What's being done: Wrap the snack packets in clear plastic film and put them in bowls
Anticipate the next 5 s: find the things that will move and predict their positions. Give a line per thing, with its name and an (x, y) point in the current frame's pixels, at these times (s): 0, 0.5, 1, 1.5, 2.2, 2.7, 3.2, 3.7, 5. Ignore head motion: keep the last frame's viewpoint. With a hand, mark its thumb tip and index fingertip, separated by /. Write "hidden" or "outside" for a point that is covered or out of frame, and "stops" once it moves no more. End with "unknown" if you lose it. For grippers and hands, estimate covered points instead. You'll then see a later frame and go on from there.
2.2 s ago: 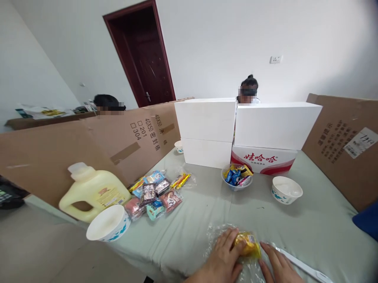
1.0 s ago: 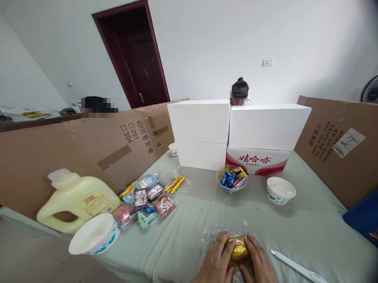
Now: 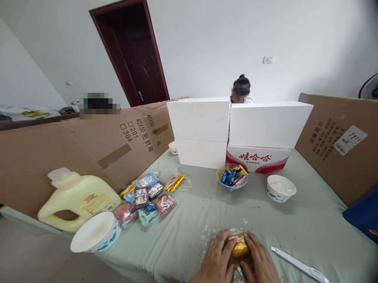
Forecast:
golden yellow snack packet: (239, 245) (238, 246) (205, 204) (236, 174) stops
clear plastic film sheet: (232, 254) (231, 256) (221, 258) (220, 257) (228, 258) (229, 257) (232, 241) (232, 243) (231, 244)
left hand: (228, 266)/(236, 241) (229, 265)/(237, 241) (201, 203)/(203, 207) (232, 174)/(229, 171) (220, 232)/(223, 215) outside (200, 228)/(202, 220) (198, 228)/(199, 217) (196, 265)/(204, 256)
right hand: (244, 259)/(244, 237) (245, 259)/(244, 237) (245, 259)/(245, 237) (244, 259)/(242, 239) (238, 235)/(238, 217) outside (265, 244)/(265, 235) (267, 238)/(267, 229) outside/(257, 263)

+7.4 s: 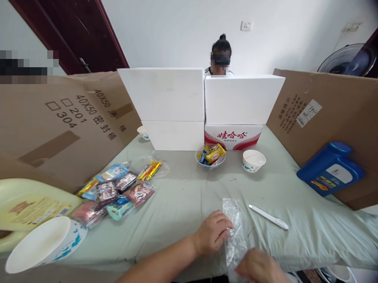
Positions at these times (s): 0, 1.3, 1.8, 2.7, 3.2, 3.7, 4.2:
clear plastic film sheet: (234, 234) (232, 222) (233, 219) (233, 224) (232, 224) (228, 211) (228, 210)
left hand: (230, 232)/(235, 226) (227, 210)/(234, 211) (227, 209)/(235, 207) (227, 209)/(236, 209) (230, 218)/(234, 212) (223, 211)/(232, 193) (223, 206)/(226, 206)
right hand: (242, 278)/(234, 279) (234, 218)/(234, 215) (239, 246)/(238, 241) (234, 276)/(222, 252) (236, 247)/(231, 246) (232, 205)/(230, 207) (233, 201)/(234, 204)

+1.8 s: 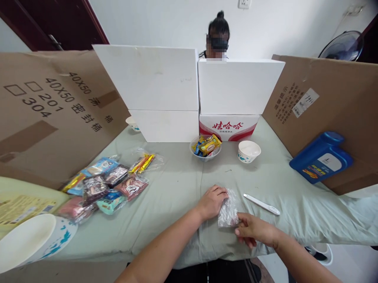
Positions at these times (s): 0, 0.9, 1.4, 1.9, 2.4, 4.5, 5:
clear plastic film sheet: (228, 209) (228, 213) (227, 214) (223, 201) (223, 200) hidden hidden
bunch of yellow snack sticks: (142, 164) (142, 164) (142, 164) (142, 164) (142, 164) (144, 163) (154, 157)
clear plastic film sheet: (154, 162) (154, 162) (154, 162) (154, 162) (154, 162) (154, 158) (159, 156)
left hand: (222, 200)/(230, 198) (222, 199)/(231, 199) (225, 207)/(229, 202) (218, 201)/(227, 184) (218, 197)/(221, 197) (161, 171)/(162, 157) (155, 166)/(161, 164)
right hand: (234, 233)/(233, 229) (228, 260)/(218, 240) (231, 234)/(226, 233) (227, 196)/(226, 197) (228, 192)/(229, 194) unknown

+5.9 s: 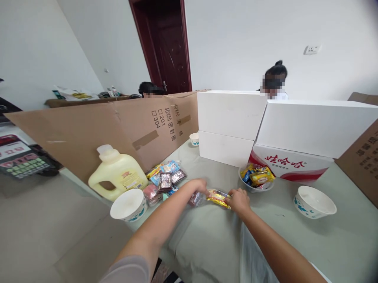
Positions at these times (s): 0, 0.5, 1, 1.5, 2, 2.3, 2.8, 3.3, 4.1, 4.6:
bunch of yellow snack sticks: (219, 198) (234, 202) (232, 209) (241, 214) (235, 209) (248, 217) (263, 231) (253, 227) (259, 232) (267, 234)
clear plastic film sheet: (219, 196) (234, 200) (231, 207) (241, 210) (235, 205) (252, 217) (269, 225) (257, 215) (250, 225) (257, 225)
white utility knife: (342, 281) (342, 281) (342, 281) (318, 269) (247, 210) (276, 235) outside stops
left hand: (211, 198)/(204, 194) (220, 202)/(223, 190) (249, 223)/(254, 209) (249, 222)/(253, 220) (246, 221)/(249, 223) (246, 221)/(244, 212) (249, 232)/(248, 219) (250, 227)/(249, 211) (251, 253)/(250, 218) (248, 255)/(253, 226)
right hand: (226, 199)/(230, 195) (241, 203)/(246, 202) (251, 216)/(245, 205) (307, 272)/(303, 259) (251, 218)/(245, 213) (290, 245)/(279, 240) (287, 252)/(278, 245) (257, 243)/(255, 217) (269, 246)/(258, 227) (275, 247)/(271, 235)

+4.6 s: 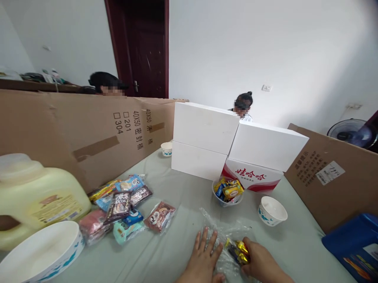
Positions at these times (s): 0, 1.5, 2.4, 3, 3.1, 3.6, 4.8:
bunch of yellow snack sticks: (238, 252) (220, 187) (229, 185) stops
clear plastic film sheet: (229, 244) (236, 248) (223, 256) (213, 260) (214, 259) (214, 261) (216, 264)
single yellow snack stick: hidden hidden (207, 185) (209, 183) (209, 175) (220, 180) (218, 181)
left hand: (220, 282)/(225, 245) (221, 280)/(226, 253) (206, 266)/(210, 262) (208, 181)/(207, 178) (204, 176)/(205, 174) (216, 176)/(221, 177) (211, 178)/(214, 177)
right hand: (245, 264)/(242, 251) (218, 186)/(217, 182) outside/(233, 268) outside/(238, 280) outside/(239, 279) outside/(238, 281) outside/(237, 280)

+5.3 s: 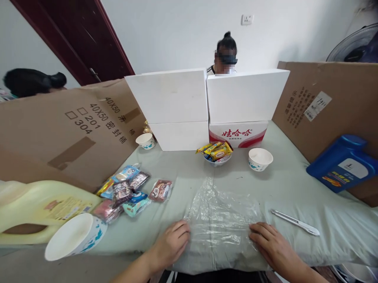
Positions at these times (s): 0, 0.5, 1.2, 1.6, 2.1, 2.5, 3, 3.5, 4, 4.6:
clear plastic film sheet: (220, 224) (221, 224) (220, 222) (225, 221) (229, 210) (231, 210) (231, 212) (233, 214) (232, 216) (226, 215)
left hand: (185, 244)/(191, 245) (210, 216)/(211, 197) (197, 207)/(199, 197) (185, 253)/(189, 258) (195, 196)/(199, 195) (204, 197)/(200, 193) (199, 203)/(200, 199) (208, 208)/(213, 204) (236, 232)/(236, 207) (199, 240)/(205, 230)
right hand: (255, 246)/(248, 239) (233, 209)/(234, 193) (246, 215)/(243, 197) (261, 245)/(258, 252) (259, 207)/(258, 202) (259, 207)/(258, 202) (260, 205)/(260, 198) (258, 204)/(258, 198) (241, 215)/(238, 201) (241, 243)/(235, 218)

